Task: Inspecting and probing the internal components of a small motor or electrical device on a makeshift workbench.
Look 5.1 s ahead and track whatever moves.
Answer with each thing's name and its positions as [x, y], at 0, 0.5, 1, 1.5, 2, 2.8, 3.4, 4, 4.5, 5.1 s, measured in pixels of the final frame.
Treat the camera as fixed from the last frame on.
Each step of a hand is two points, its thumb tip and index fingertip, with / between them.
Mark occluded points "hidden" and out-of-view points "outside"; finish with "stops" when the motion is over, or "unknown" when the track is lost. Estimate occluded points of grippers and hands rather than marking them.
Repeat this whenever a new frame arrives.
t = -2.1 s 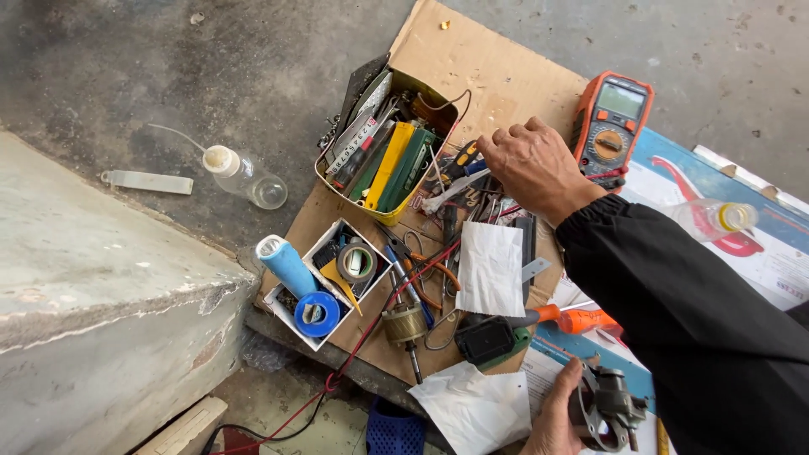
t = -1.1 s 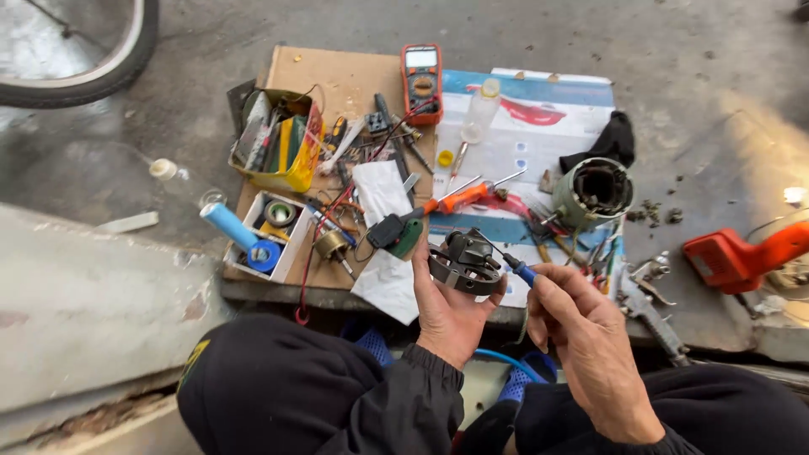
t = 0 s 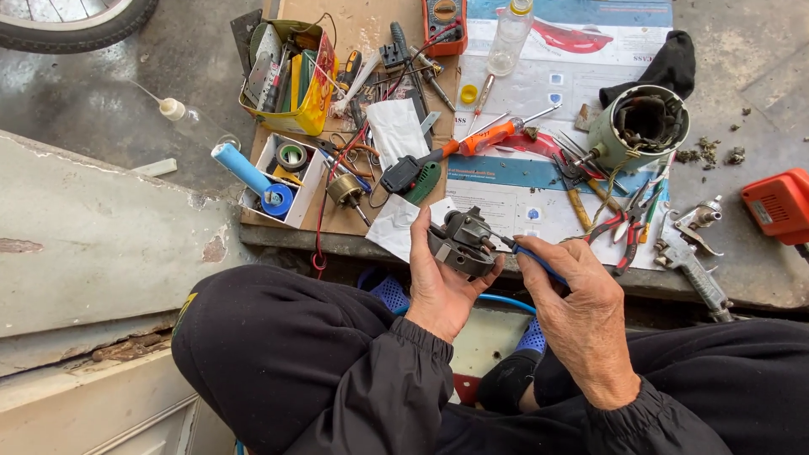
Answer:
gray metal motor end cap: [464, 243] [463, 243] [457, 236] [467, 234] [479, 235] [488, 235] [485, 231] [487, 231] [462, 227] [476, 220]
blue-handled screwdriver: [528, 257] [527, 256] [514, 251] [505, 250] [530, 250] [528, 215] [523, 201] [534, 202] [508, 205] [526, 204]
left hand: [422, 213]/[470, 216] [424, 212]/[467, 214] [444, 216]/[417, 192] [453, 212]/[425, 190] [455, 209]/[441, 204] [456, 205]/[461, 219] [451, 207]/[464, 222] [453, 211]/[464, 217] [424, 210]/[446, 215] [445, 200]/[462, 205]
right hand: [520, 267]/[518, 241] [520, 268]/[519, 242] [533, 257]/[512, 252] [510, 259]/[497, 255] [534, 237]/[522, 230] [541, 173]/[555, 184] [537, 179]/[539, 186] [535, 198]/[541, 156] [494, 204]/[503, 169] [528, 201]/[527, 175]

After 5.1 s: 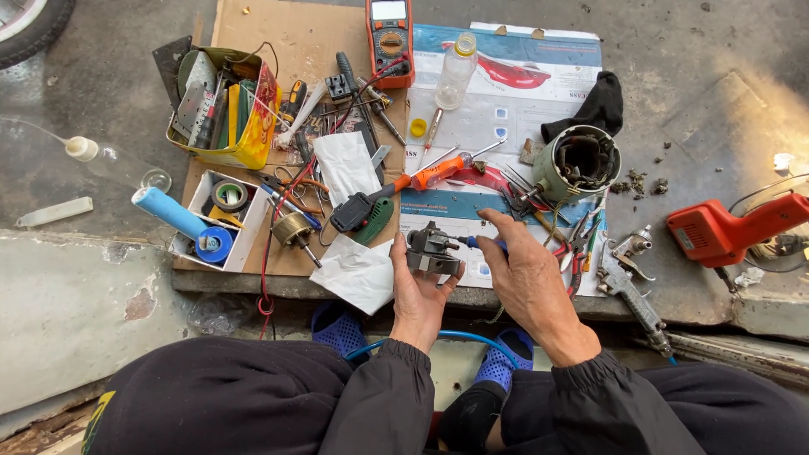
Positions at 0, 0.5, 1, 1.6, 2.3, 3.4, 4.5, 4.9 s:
blue-handled screwdriver: [480, 241] [490, 247] [489, 247] [480, 243] [475, 244] [545, 268] hidden hidden
left hand: [399, 234]/[417, 235] [407, 231]/[390, 231] [415, 234]/[395, 228] [427, 230]/[395, 222] [435, 235]/[396, 225] [446, 237]/[410, 223] [440, 225]/[406, 222] [424, 224]/[405, 226]
right hand: [482, 240]/[480, 211] [486, 255]/[481, 224] [483, 254]/[487, 241] [483, 247]/[488, 246] [479, 249]/[485, 248] [466, 241]/[470, 239] [458, 236]/[463, 235] [476, 230]/[474, 228]

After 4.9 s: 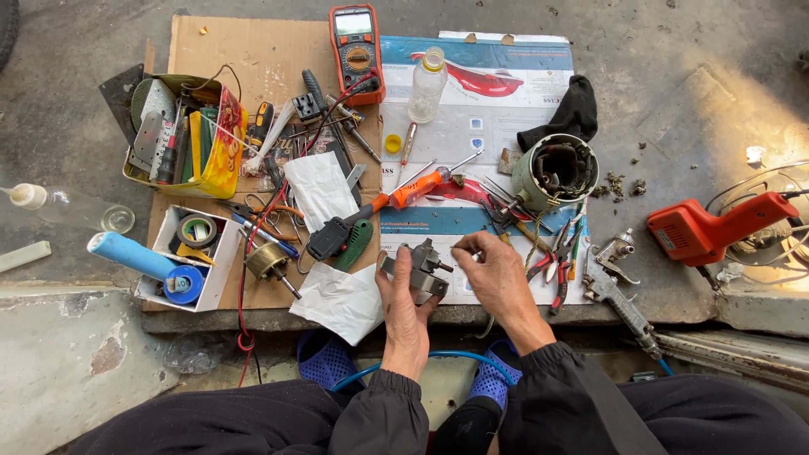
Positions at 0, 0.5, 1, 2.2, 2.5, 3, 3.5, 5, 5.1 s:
gray metal motor end cap: [421, 270] [413, 267] [403, 267] [430, 301] [445, 334] [440, 334] [448, 328] [434, 317] [437, 316]
blue-handled screwdriver: hidden [540, 285] [468, 266] [421, 282] stops
small dark metal motor part: hidden hidden hidden hidden hidden hidden [472, 282] [457, 288] [452, 295]
left hand: [402, 252]/[384, 250] [369, 246]/[401, 247] [359, 248]/[388, 255] [394, 254]/[441, 279] [412, 281]/[457, 314] [408, 282]/[460, 316] [410, 283]/[465, 317] [417, 303]/[406, 285] [420, 304]/[402, 281]
right hand: [457, 252]/[455, 249] [533, 205]/[514, 204] [452, 270]/[460, 252] [436, 281]/[431, 269] [453, 312]/[443, 310] [441, 307]/[443, 304] [476, 285]/[474, 279] [463, 290]/[467, 275] [457, 297]/[460, 290]

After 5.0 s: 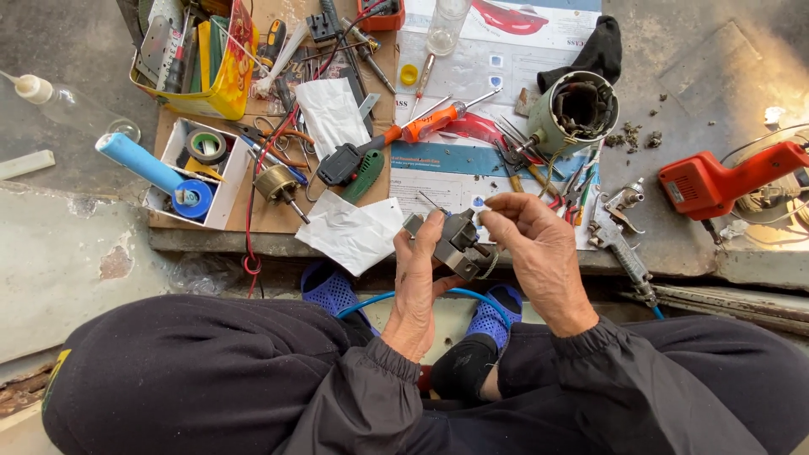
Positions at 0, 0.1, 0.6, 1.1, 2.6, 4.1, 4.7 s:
gray metal motor end cap: [453, 244] [455, 243] [456, 243] [451, 248] [464, 252] [451, 255] [393, 214]
small dark metal motor part: [478, 215] [473, 222] [480, 212] [483, 213] [473, 223] [461, 225] [471, 152]
left hand: [441, 220]/[423, 217] [443, 222]/[419, 213] [443, 225]/[418, 215] [412, 210]/[452, 229] [428, 218]/[456, 225] [420, 212]/[463, 242] [344, 184]/[391, 196]
right hand: [485, 215]/[488, 203] [478, 222]/[480, 218] [487, 208]/[483, 211] [489, 221]/[487, 210] [482, 225]/[481, 221] [463, 226]/[463, 221] [470, 195]/[470, 193]

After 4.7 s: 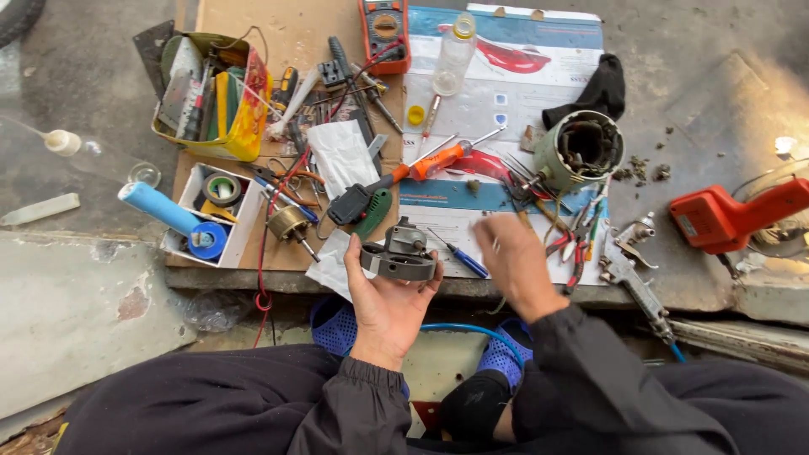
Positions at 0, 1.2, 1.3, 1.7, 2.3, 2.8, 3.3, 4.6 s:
gray metal motor end cap: [399, 253] [425, 265] [431, 267] [443, 269] [424, 260] [403, 266] [400, 278] [382, 273]
blue-handled screwdriver: [463, 257] [490, 285] [493, 273] [489, 257] [480, 245] [446, 330] [430, 369] [405, 290]
left hand: [351, 227]/[398, 233] [390, 251]/[407, 246] [394, 258]/[410, 248] [411, 248]/[434, 241] [392, 238]/[435, 238] [361, 253]/[405, 240] [364, 269]/[395, 247] [356, 254]/[376, 248]
right hand: [477, 229]/[477, 227] [471, 267]/[464, 267] [474, 268]/[469, 262] [470, 263]/[478, 222] [456, 249]/[475, 217] [449, 320]/[455, 294] [432, 336]/[437, 302] [418, 283]/[417, 279]

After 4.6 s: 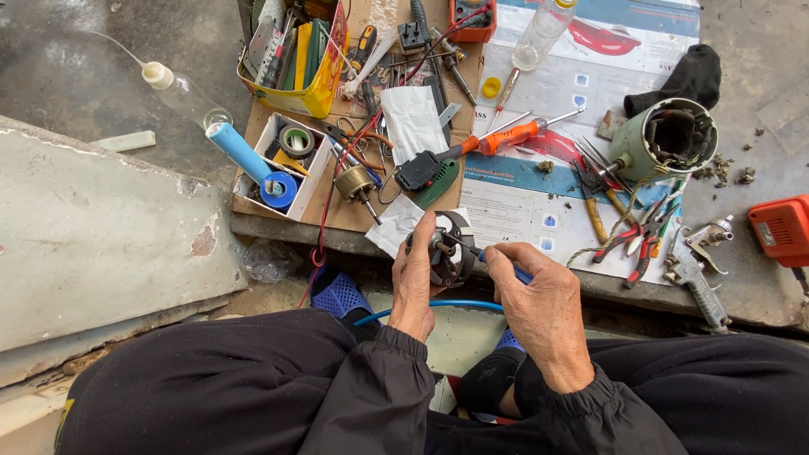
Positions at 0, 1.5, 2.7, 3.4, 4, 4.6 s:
gray metal motor end cap: [445, 248] [448, 237] [484, 242] [491, 239] [487, 235] [496, 237]
blue-handled screwdriver: [490, 259] [469, 249] [501, 211] [514, 208] [496, 198] [522, 203]
left hand: [427, 222]/[437, 224] [446, 213]/[430, 204] [452, 203]/[488, 217] [465, 199]/[475, 221] [457, 192]/[481, 213] [474, 196]/[485, 220]
right hand: [490, 259]/[486, 256] [481, 256]/[479, 281] [511, 207]/[513, 159] [529, 187]/[527, 171] [504, 196]/[486, 160] [525, 183]/[538, 165]

